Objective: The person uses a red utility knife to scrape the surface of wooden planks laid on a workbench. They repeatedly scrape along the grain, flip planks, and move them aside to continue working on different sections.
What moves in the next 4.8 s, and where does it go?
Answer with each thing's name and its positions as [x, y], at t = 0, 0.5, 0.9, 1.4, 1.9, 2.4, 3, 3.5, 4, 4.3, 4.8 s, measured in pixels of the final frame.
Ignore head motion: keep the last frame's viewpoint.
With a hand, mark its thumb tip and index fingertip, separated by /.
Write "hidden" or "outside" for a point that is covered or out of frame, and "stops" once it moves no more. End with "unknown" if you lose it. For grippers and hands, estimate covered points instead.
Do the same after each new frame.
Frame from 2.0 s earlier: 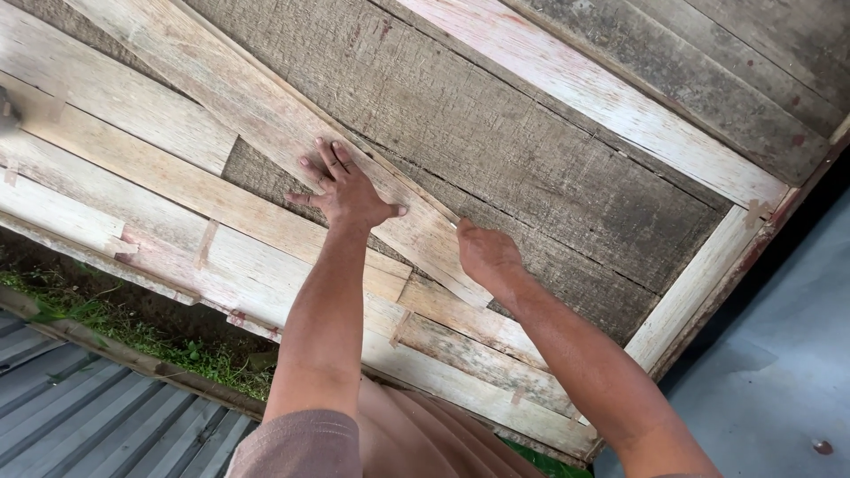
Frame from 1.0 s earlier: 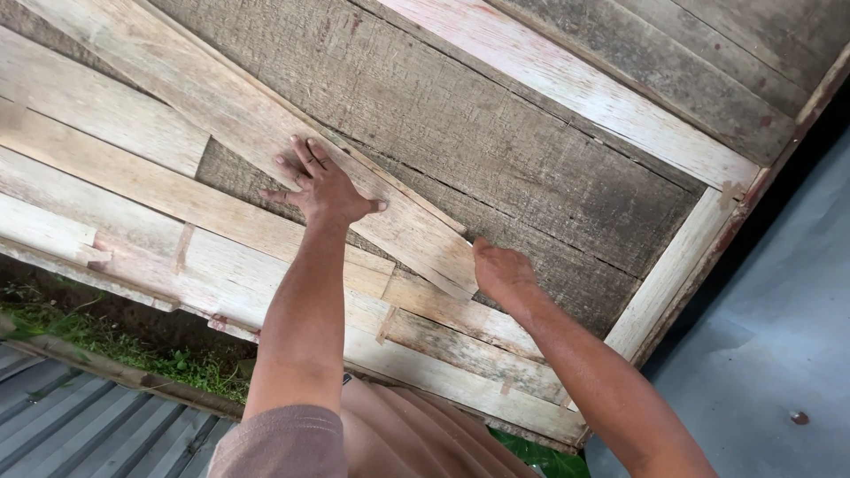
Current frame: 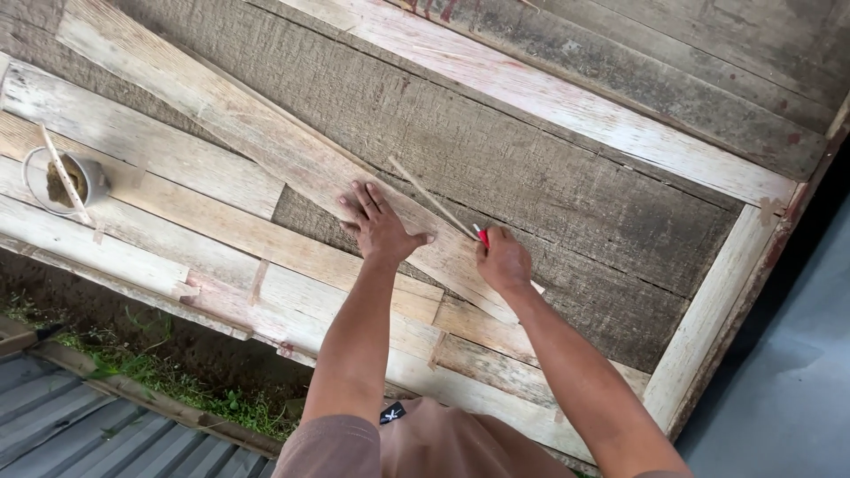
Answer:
red utility knife: [482, 238] [473, 157] [494, 60] [497, 41] [415, 247] [446, 233] [568, 62] [566, 82] [492, 257] [504, 264] [577, 331]
long pale wooden plank: [295, 159] [282, 158] [276, 129] [307, 165] [281, 150] [302, 148] outside outside outside stops
mold-stained wooden plank: hidden hidden hidden hidden hidden [326, 147] [326, 147] [326, 147] [324, 164] [326, 174] [406, 226]
thin wood sliver: [456, 222] [430, 129] outside outside outside outside hidden hidden hidden hidden hidden
left hand: [434, 238]/[369, 186] [433, 242]/[369, 188] [410, 238]/[371, 185] [383, 208]/[370, 197] [333, 216]/[345, 169] [293, 177]/[333, 124] [408, 11]/outside [423, 29]/outside [338, 177]/[360, 149] [341, 177]/[348, 161] [415, 239]/[418, 239]
right hand: [477, 247]/[487, 243] [477, 167]/[483, 164] [493, 68]/[501, 67] [490, 43]/[500, 40] [403, 271]/[424, 213] [439, 249]/[448, 194] [567, 84]/[579, 17] [558, 99]/[580, 51] [477, 270]/[495, 240] [486, 276]/[500, 271] [564, 331]/[582, 332]

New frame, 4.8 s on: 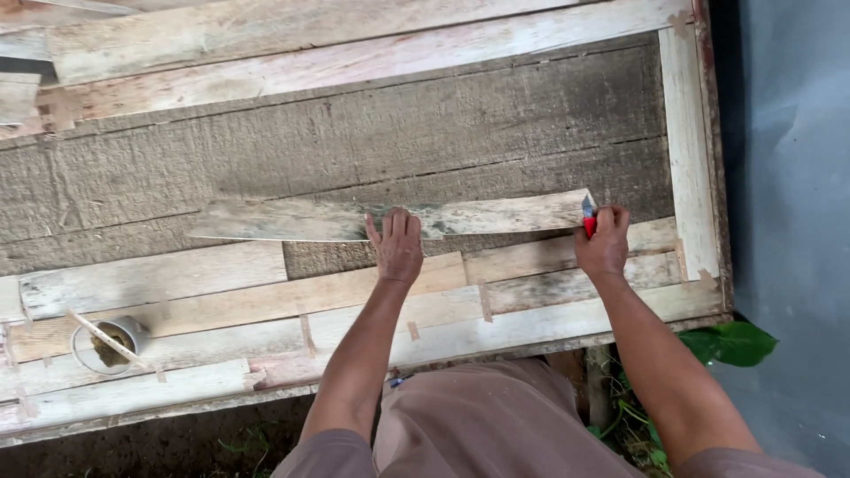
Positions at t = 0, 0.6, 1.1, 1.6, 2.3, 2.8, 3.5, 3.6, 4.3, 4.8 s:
red utility knife: [590, 222] [582, 245] [572, 252] [565, 254] [507, 280] [502, 249] [513, 190] [522, 187] [515, 273] [575, 270]
mold-stained wooden plank: [396, 219] [374, 162] [358, 146] [358, 166] [385, 99] [391, 78] [512, 101] [519, 124] [480, 217] [481, 224]
left hand: [412, 229]/[414, 228] [408, 183]/[404, 189] [393, 191]/[392, 188] [373, 211]/[323, 187] [395, 168]/[400, 164] [408, 153]/[404, 134] [450, 179]/[458, 164] [448, 191]/[457, 182] [431, 254]/[430, 205] [430, 258]/[432, 209]
right hand: [579, 229]/[594, 220] [564, 253]/[571, 239] [545, 241]/[569, 227] [539, 244]/[560, 235] [479, 277]/[490, 277] [472, 242]/[497, 217] [544, 146]/[517, 129] [516, 155]/[531, 149] [506, 242]/[505, 243] [562, 251]/[569, 255]

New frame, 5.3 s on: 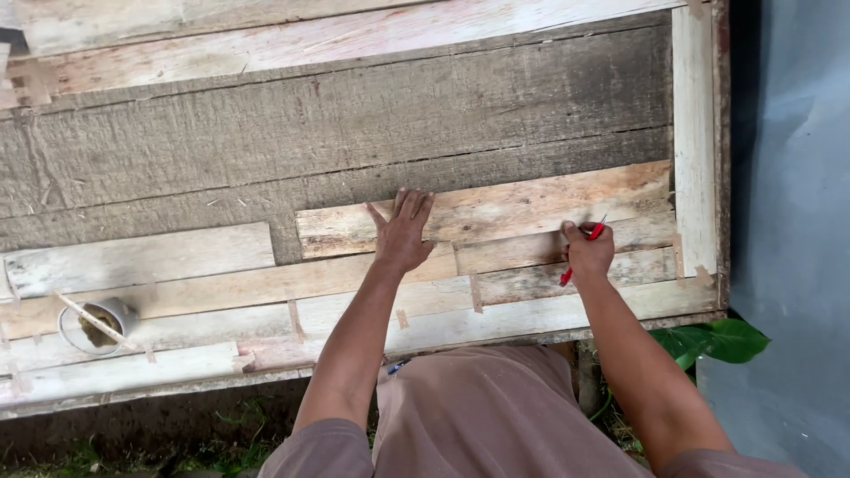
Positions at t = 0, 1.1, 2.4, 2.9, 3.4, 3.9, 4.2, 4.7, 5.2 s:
red utility knife: [588, 242] [590, 230] [572, 211] [537, 209] stops
right hand: [569, 223]/[585, 226] [571, 218]/[583, 221] [561, 221]/[576, 206] [529, 229]/[537, 180] stops

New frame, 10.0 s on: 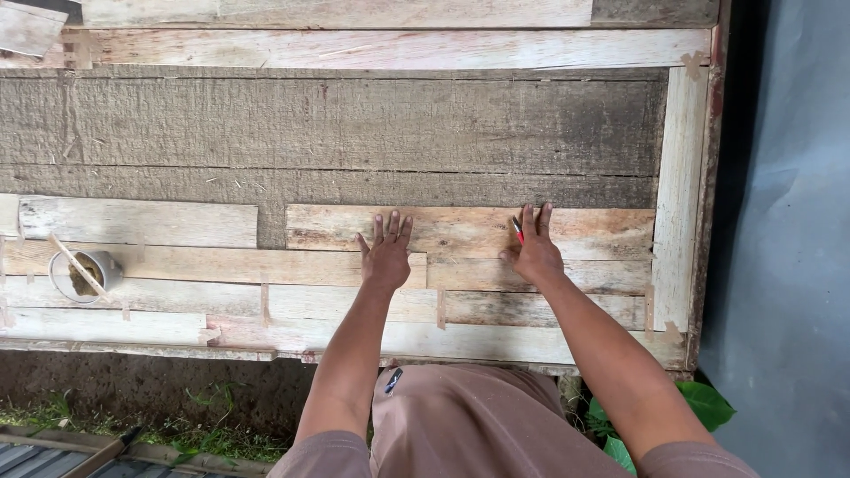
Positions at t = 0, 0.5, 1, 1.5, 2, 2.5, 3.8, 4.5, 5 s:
red utility knife: [519, 235] [517, 233] [516, 233] [519, 235] [507, 241] [502, 240] [481, 211] [474, 213] [470, 269]
mold-stained wooden plank: [469, 232] [467, 230] [464, 230] [462, 230] [458, 231] [461, 231] [467, 159] stops
left hand: [408, 251]/[409, 220] [409, 251]/[409, 219] [412, 253]/[410, 216] [412, 252]/[409, 216] [410, 258]/[415, 214] [409, 256]/[417, 220] [408, 179]/[443, 148] [422, 190]/[443, 157] [415, 186]/[442, 153]
right hand: [499, 256]/[527, 205] [497, 255]/[525, 206] [496, 256]/[524, 205] [497, 270]/[524, 205] [489, 273]/[511, 214] [490, 267]/[502, 218] [469, 171]/[476, 181] [464, 176]/[471, 181] [463, 226]/[476, 222]

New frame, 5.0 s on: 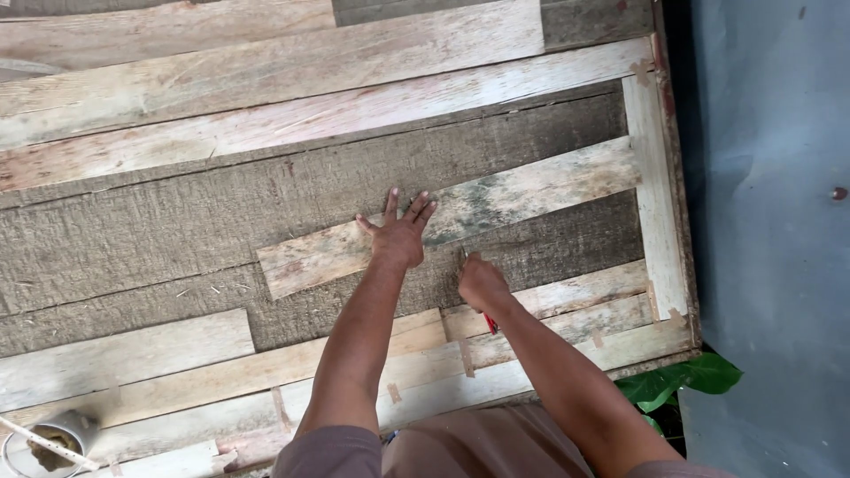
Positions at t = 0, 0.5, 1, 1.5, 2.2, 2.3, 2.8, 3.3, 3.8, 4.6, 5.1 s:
red utility knife: [485, 312] [507, 241] [503, 234] [510, 270] [499, 294] [471, 291] [413, 274] [416, 278] [421, 291] [454, 330] [520, 194]
left hand: [411, 246]/[429, 206] [428, 237]/[458, 203] [428, 234]/[452, 197] [428, 234]/[458, 199] [410, 242]/[418, 195] [399, 249]/[402, 208] [370, 253]/[366, 216] [369, 253]/[366, 216] [369, 251]/[366, 216] [371, 250]/[369, 215] [368, 245]/[362, 239]
right hand: [467, 273]/[476, 261] [489, 201]/[497, 204] [478, 204]/[486, 207] [490, 235]/[501, 221] [470, 261]/[477, 262] [444, 250]/[449, 251] [388, 234]/[398, 231] [390, 238]/[403, 225] [398, 256]/[409, 237] [416, 309]/[422, 304] [516, 207]/[523, 190]

